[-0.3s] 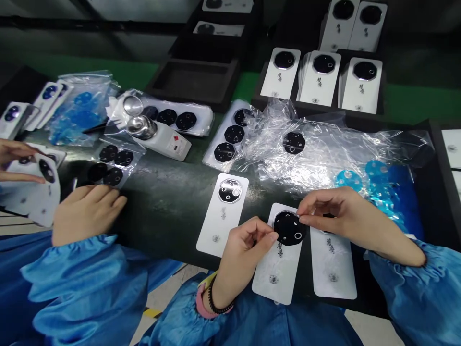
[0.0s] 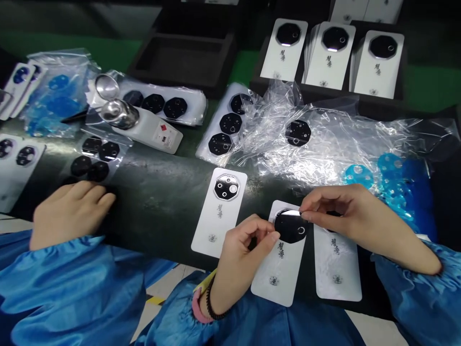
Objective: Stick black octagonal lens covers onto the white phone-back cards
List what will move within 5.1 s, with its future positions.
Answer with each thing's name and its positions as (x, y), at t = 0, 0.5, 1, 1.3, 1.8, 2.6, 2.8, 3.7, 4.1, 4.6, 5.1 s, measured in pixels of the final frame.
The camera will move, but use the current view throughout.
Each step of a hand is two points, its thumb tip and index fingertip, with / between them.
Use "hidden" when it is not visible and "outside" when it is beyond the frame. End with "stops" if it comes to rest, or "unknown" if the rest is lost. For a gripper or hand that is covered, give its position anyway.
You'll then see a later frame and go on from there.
black octagonal lens cover: (290, 226) (295, 213) (289, 223) (289, 223) (288, 223) (288, 223) (288, 223) (294, 239) (298, 249) (289, 224) (290, 223)
left hand: (275, 229)/(277, 240) (276, 257)/(284, 247) (271, 250)/(281, 240) (271, 251)/(281, 240) (271, 250)/(281, 239) (274, 249)/(282, 237) (273, 250)/(282, 238) (273, 252)/(278, 249) (274, 247)/(277, 244) stops
right hand: (299, 213)/(301, 217) (300, 198)/(296, 205) (296, 205)/(289, 211) stops

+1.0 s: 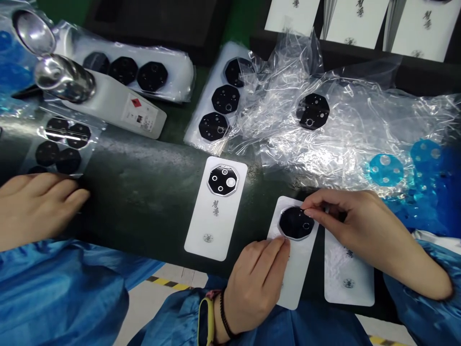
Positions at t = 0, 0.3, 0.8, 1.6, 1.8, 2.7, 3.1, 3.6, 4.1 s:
black octagonal lens cover: (297, 222) (296, 223) (296, 222) (296, 222) (295, 222) (304, 243) (308, 255) (296, 224) (297, 223)
left hand: (277, 256)/(287, 244) (277, 257)/(288, 244) (277, 256)/(288, 242) (279, 255)/(289, 240) (279, 255)/(289, 241) (278, 258)/(284, 253) (279, 252)/(284, 249) stops

